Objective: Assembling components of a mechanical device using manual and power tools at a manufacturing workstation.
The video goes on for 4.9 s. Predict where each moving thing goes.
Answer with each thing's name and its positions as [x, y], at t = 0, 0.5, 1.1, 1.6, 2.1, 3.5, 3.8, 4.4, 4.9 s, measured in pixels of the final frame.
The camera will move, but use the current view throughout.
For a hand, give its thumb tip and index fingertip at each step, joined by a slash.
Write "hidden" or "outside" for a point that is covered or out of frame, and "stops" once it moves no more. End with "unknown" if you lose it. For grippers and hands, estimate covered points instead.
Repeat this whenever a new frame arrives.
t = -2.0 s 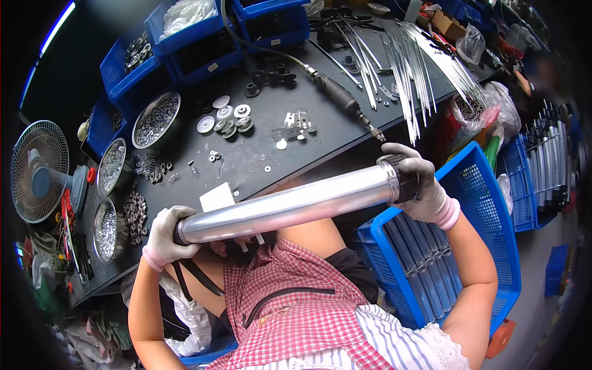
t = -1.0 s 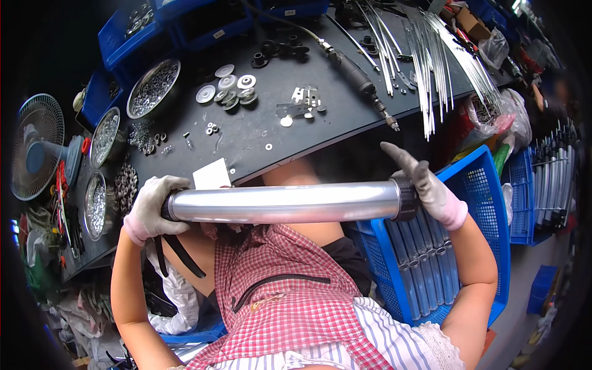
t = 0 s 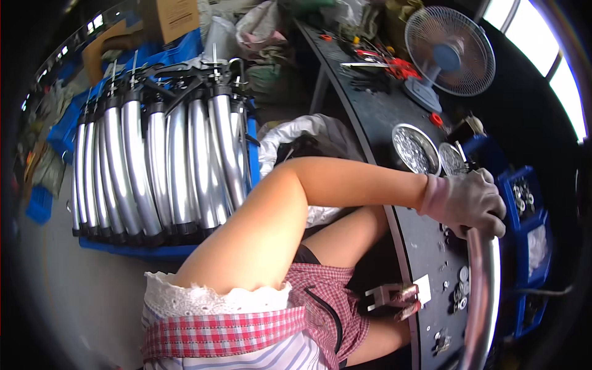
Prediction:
assembled caulking gun with silver barrel: [483, 277] [478, 164] [183, 150] [159, 155] [150, 154] hidden hidden [236, 158] [236, 158]
black caulking gun handle frame: hidden hidden hidden hidden hidden hidden hidden [355, 150] [421, 261]
left hand: [472, 242]/[499, 239] [441, 46]/[469, 36] [166, 88]/[155, 62] [160, 98]/[141, 80] [154, 96]/[136, 74] [327, 174]/[329, 169] [324, 171]/[327, 166] [350, 159]/[351, 156] [405, 277]/[425, 254]
right hand: outside [437, 327]/[470, 282] [229, 277]/[210, 244] [265, 263]/[254, 239] [265, 262]/[256, 241] [337, 251]/[335, 246] [337, 245]/[334, 240] [351, 257]/[364, 243] [410, 276]/[419, 267]

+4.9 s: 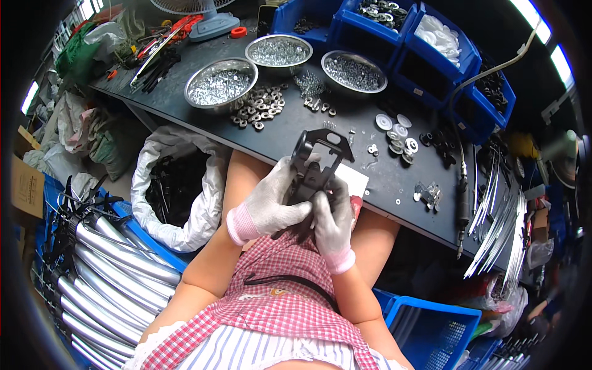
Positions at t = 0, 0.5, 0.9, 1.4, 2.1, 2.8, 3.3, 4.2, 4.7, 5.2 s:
black caulking gun handle frame: [313, 171] [273, 147] [258, 162] [274, 170] [319, 169] [321, 171] [305, 167] [287, 155] [304, 150] [302, 151]
small coil spring: [351, 142] [351, 142] [353, 141] [332, 152] [342, 191] [334, 187] [305, 191] [289, 175] [312, 171] [309, 172]
flat metal release lever: hidden hidden hidden hidden hidden hidden [432, 193] [430, 190] [317, 186] [298, 195]
left hand: [308, 203]/[311, 161] [270, 189]/[258, 143] [245, 159]/[250, 147] [267, 173]/[280, 157] [318, 198]/[320, 156] [317, 198]/[326, 176] [297, 186]/[304, 173] [285, 172]/[289, 163] [303, 173]/[308, 159] [301, 176]/[305, 167]
right hand: [317, 195]/[319, 175] [272, 174]/[286, 150] [351, 143]/[363, 140] [336, 156]/[337, 156] [344, 198]/[340, 193] [338, 192]/[333, 195] [317, 204]/[326, 194] [429, 188]/[431, 189] [325, 193]/[337, 171] [312, 187]/[322, 186]

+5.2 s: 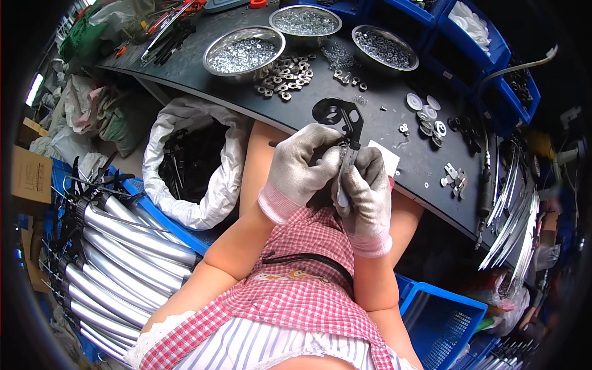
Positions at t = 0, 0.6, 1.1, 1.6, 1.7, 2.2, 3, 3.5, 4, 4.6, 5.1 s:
black caulking gun handle frame: [337, 125] [332, 147] [280, 142] [331, 136] [340, 137] [357, 136] [364, 125] [379, 140] [399, 147] [398, 158] [341, 150]
flat metal release lever: [347, 174] [338, 164] [291, 156] [331, 157] [340, 169] [351, 168] [369, 166] [379, 179] [410, 186] [403, 185] hidden
small metal drive plate with hole: [347, 79] [347, 79] [361, 97] [334, 125] [346, 131] hidden hidden hidden hidden [418, 156] hidden
left hand: [336, 152]/[340, 143] [336, 203]/[333, 156] [296, 185]/[280, 145] [327, 177]/[334, 126] [336, 181]/[346, 129] [341, 186]/[364, 135] [355, 178]/[370, 115] [360, 183]/[389, 141] [386, 193]/[413, 158] [376, 189]/[404, 153] [322, 170]/[346, 135]
right hand: [351, 164]/[359, 164] [333, 174]/[351, 172] [360, 95]/[375, 86] [361, 144]/[355, 129] [364, 153]/[359, 138] [379, 168]/[376, 149] [385, 144]/[386, 135] [397, 167]/[395, 151] [414, 174]/[416, 152] [438, 171]/[440, 154] [471, 211]/[470, 204]

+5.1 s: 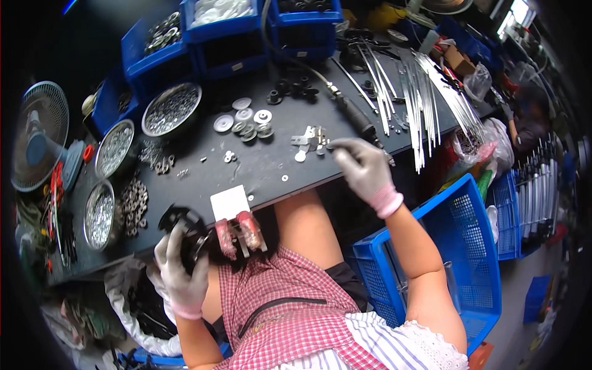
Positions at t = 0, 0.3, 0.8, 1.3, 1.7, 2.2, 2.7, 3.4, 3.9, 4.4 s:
black caulking gun handle frame: [188, 236] [153, 256] [155, 239] [144, 229] [152, 270] [195, 278] [229, 270] [237, 264] [242, 255] [167, 276]
flat metal release lever: hidden hidden hidden hidden [136, 276] [174, 281] [208, 268] [218, 264] [221, 252] hidden
small metal drive plate with hole: hidden hidden hidden hidden [141, 258] [186, 267] [227, 259] [238, 256] [244, 246] hidden
long steel rod: hidden hidden [444, 119] [425, 125] [307, 187] [327, 203] [326, 220] [321, 225] [292, 241] [255, 241]
left hand: [196, 257]/[175, 228] [167, 277]/[141, 254] [167, 260]/[144, 232] [159, 271]/[132, 212] [139, 306]/[146, 240] [170, 308]/[188, 257] [195, 287]/[228, 246] [203, 271]/[241, 251] [214, 264]/[257, 253] [146, 285]/[155, 256]
right hand: [346, 151]/[341, 144] [440, 127]/[439, 129] [443, 130]/[438, 134] [456, 118]/[435, 116] [350, 178]/[340, 185] [339, 186]/[330, 198] [342, 203]/[321, 222] [330, 218]/[328, 235] [287, 226]/[278, 230] [406, 168]/[382, 173]

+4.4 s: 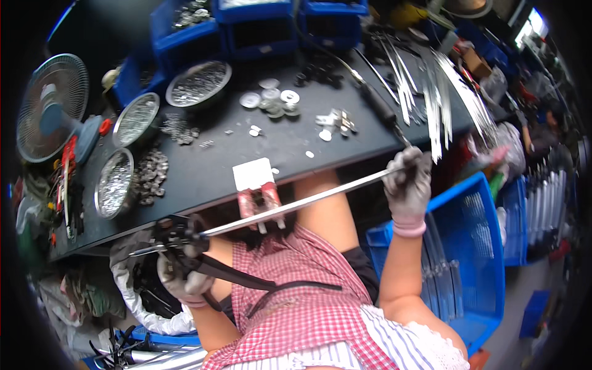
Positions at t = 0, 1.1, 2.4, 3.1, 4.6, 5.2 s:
black caulking gun handle frame: [183, 245] [264, 242] [444, 271] [451, 257] [267, 214] [273, 218]
long steel rod: [282, 209] [190, 274] [317, 225] [333, 257] hidden hidden
left hand: [160, 252]/[172, 225] [213, 271]/[236, 244] [410, 292]/[435, 257] [393, 294]/[429, 259] [256, 204]/[250, 197] [259, 218]/[262, 201]
right hand: [428, 153]/[406, 155] [301, 227]/[276, 223] [410, 243]/[421, 227] [478, 251]/[487, 233] [386, 185]/[376, 185] unknown

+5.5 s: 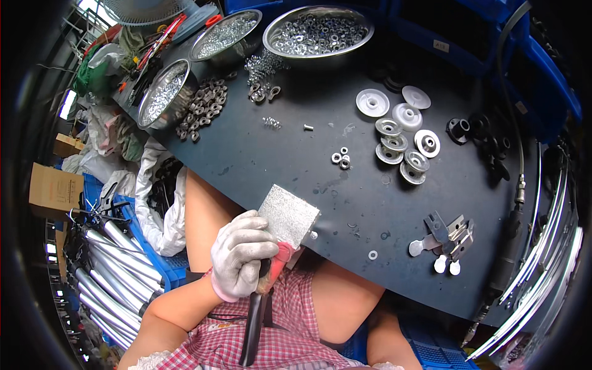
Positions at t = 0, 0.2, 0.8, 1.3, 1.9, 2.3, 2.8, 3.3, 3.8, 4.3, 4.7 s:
black caulking gun handle frame: [262, 277] [266, 275] [246, 284] [202, 283] [202, 283] [214, 273] [227, 276] [234, 280] [254, 273] [261, 271] [250, 273]
black ribbed barrel cap: hidden hidden hidden [406, 321] [236, 320] [498, 303] [410, 78] [389, 297] [301, 313] [291, 314] [278, 263]
black plastic disc: hidden hidden hidden hidden hidden hidden hidden [366, 201] [297, 261] [302, 285] hidden
left hand: [258, 259]/[270, 248] [263, 257]/[277, 248] [274, 258]/[289, 247] [256, 170]/[268, 145] [267, 87]/[265, 77] [228, 281]/[234, 257] [254, 281]/[256, 265] [273, 271]/[270, 250] [281, 272]/[285, 247] [286, 283]/[288, 239] [279, 294]/[274, 212]

